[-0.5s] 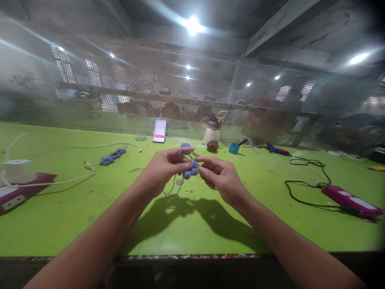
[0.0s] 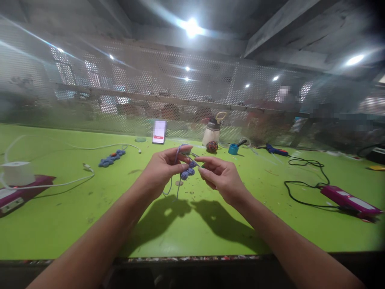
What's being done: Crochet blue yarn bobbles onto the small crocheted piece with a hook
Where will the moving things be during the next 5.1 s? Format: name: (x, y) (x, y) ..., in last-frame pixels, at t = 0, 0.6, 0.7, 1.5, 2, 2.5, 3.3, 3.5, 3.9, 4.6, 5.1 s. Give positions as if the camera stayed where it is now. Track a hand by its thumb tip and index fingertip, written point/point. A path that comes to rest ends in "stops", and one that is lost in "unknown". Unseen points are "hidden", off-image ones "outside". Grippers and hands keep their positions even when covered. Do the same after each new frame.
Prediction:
green-handled crochet hook: (202, 168) (205, 167) (206, 167) (209, 167) (209, 167) (208, 168) (201, 169) (202, 170) (201, 170) (203, 166) (207, 162)
left hand: (193, 167)/(192, 148) (190, 166)/(190, 150) (190, 165)/(190, 150) (190, 165)/(191, 152) (191, 165)/(191, 152) (190, 165)/(190, 154) (193, 166)/(179, 141) (195, 169)/(181, 143) (196, 169)/(182, 143) (188, 158)/(181, 142) (158, 143)/(156, 156)
right hand: (198, 170)/(194, 161) (200, 170)/(195, 162) (202, 169)/(196, 163) (205, 167)/(198, 166) (204, 168)/(198, 167) (203, 171)/(197, 169) (198, 171)/(191, 159) (197, 172)/(188, 160) (197, 171)/(190, 162) (200, 170)/(193, 159) (208, 169)/(201, 158)

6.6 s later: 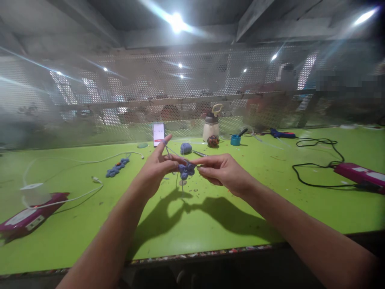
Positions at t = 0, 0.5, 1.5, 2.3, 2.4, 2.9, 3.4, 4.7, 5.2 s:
small blue crocheted bobble piece: (186, 170) (185, 170) (187, 175) (183, 170) (183, 169) (181, 169) (179, 170) (184, 168) (185, 168)
green-handled crochet hook: (198, 166) (197, 166) (197, 169) (199, 166) (199, 165) (205, 164) stops
left hand: (183, 164)/(172, 138) (170, 155)/(168, 164) (195, 172)/(193, 153) (191, 165)/(186, 148) (189, 164)/(185, 147) (186, 165)/(184, 148) (183, 165)/(185, 151) (191, 166)/(189, 151) (190, 165)/(188, 150)
right hand: (197, 172)/(187, 164) (197, 173)/(188, 165) (196, 173)/(188, 166) (196, 168)/(191, 160) (197, 167)/(192, 159) (200, 165)/(193, 164) stops

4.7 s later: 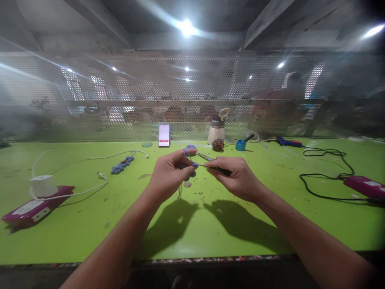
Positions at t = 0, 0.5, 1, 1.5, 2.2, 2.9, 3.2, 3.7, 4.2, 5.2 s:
small blue crocheted bobble piece: (191, 169) (192, 170) (192, 168) (192, 169) (193, 168) (193, 170) (195, 171) (195, 171) (194, 169) (201, 163)
green-handled crochet hook: (214, 169) (213, 168) (215, 168) (208, 165) (214, 180) (206, 172) (206, 172) (207, 168) (208, 168) (216, 178)
left hand: (199, 167)/(197, 153) (198, 167)/(196, 152) (198, 166)/(195, 149) (199, 167)/(195, 149) (202, 167)/(193, 146) (201, 167)/(194, 145) (204, 168)/(195, 149) (201, 170)/(197, 152) (200, 169)/(196, 150) (198, 169)/(207, 155)
right hand: (211, 169)/(202, 169) (208, 170)/(201, 168) (212, 167)/(204, 165) (213, 168)/(203, 165) (202, 171)/(202, 173) (201, 173)/(200, 173) (201, 171)/(199, 171) (204, 171)/(196, 158) (205, 172)/(198, 163) (205, 168)/(203, 164)

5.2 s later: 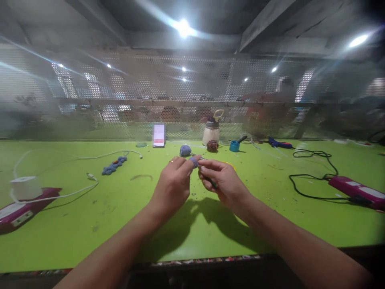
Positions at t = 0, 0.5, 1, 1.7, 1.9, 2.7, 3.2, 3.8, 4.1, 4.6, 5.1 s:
small blue crocheted bobble piece: (193, 164) (191, 172) (189, 174) (186, 174) (186, 175) (186, 175) (188, 166) (180, 171) (183, 172) (187, 172) (186, 175)
green-handled crochet hook: (208, 179) (202, 171) (200, 169) (204, 171) (208, 173) (207, 174) (204, 181) (194, 169) (202, 172) (201, 169) (199, 170)
left hand: (191, 170)/(199, 156) (194, 170)/(193, 155) (192, 172)/(193, 157) (189, 174)/(193, 164) (190, 175)/(194, 165) (192, 174)/(196, 166) (189, 166)/(195, 157) (182, 170)/(182, 164) (184, 171)/(184, 164) (190, 172)/(194, 157) (192, 172)/(193, 156)
right hand: (197, 169)/(196, 165) (198, 168)/(194, 156) (197, 171)/(192, 162) (204, 177)/(194, 171) (206, 176)/(194, 174) (206, 176)/(191, 175) (193, 172)/(190, 166) (202, 174)/(187, 167) (198, 176)/(186, 169) (198, 174)/(190, 163) (197, 176)/(189, 169)

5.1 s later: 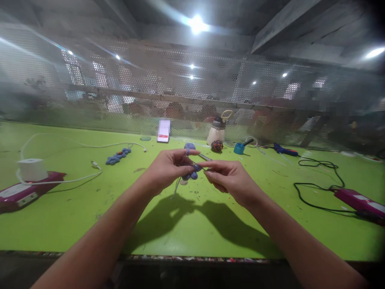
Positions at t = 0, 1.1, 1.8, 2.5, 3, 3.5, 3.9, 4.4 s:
green-handled crochet hook: (206, 169) (206, 169) (206, 168) (205, 170) (207, 165) (218, 165) stops
right hand: (203, 174)/(195, 166) (204, 172)/(196, 162) (206, 172)/(198, 163) (201, 174)/(197, 167) (204, 168)/(200, 156) (214, 167)/(206, 163) (215, 167)/(208, 167) (215, 167)/(208, 167)

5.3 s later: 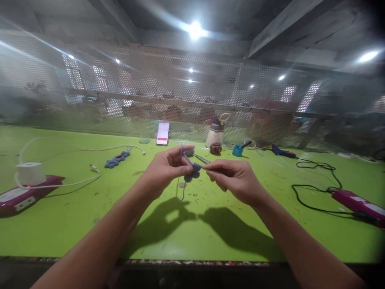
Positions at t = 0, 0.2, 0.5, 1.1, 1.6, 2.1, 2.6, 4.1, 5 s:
small blue crocheted bobble piece: (192, 172) (193, 175) (193, 178) (198, 166) (199, 169) (198, 172) (194, 178) (196, 171) (186, 171)
green-handled crochet hook: (211, 169) (206, 171) (204, 174) (214, 177) (210, 165) (211, 169) (214, 176) (213, 176) (197, 168)
left hand: (198, 169)/(194, 149) (200, 172)/(194, 148) (199, 176)/(196, 145) (199, 167)/(195, 143) (200, 169)/(195, 151) (199, 171)/(198, 153) (198, 174)/(201, 159) (198, 172)/(208, 162) (190, 166)/(192, 153)
right hand: (207, 174)/(202, 171) (205, 174)/(198, 165) (202, 178)/(193, 169) (205, 168)/(202, 161) (209, 169)/(202, 158) (213, 174)/(203, 166) (214, 181)/(201, 177) (204, 177)/(194, 174) (207, 174)/(192, 167)

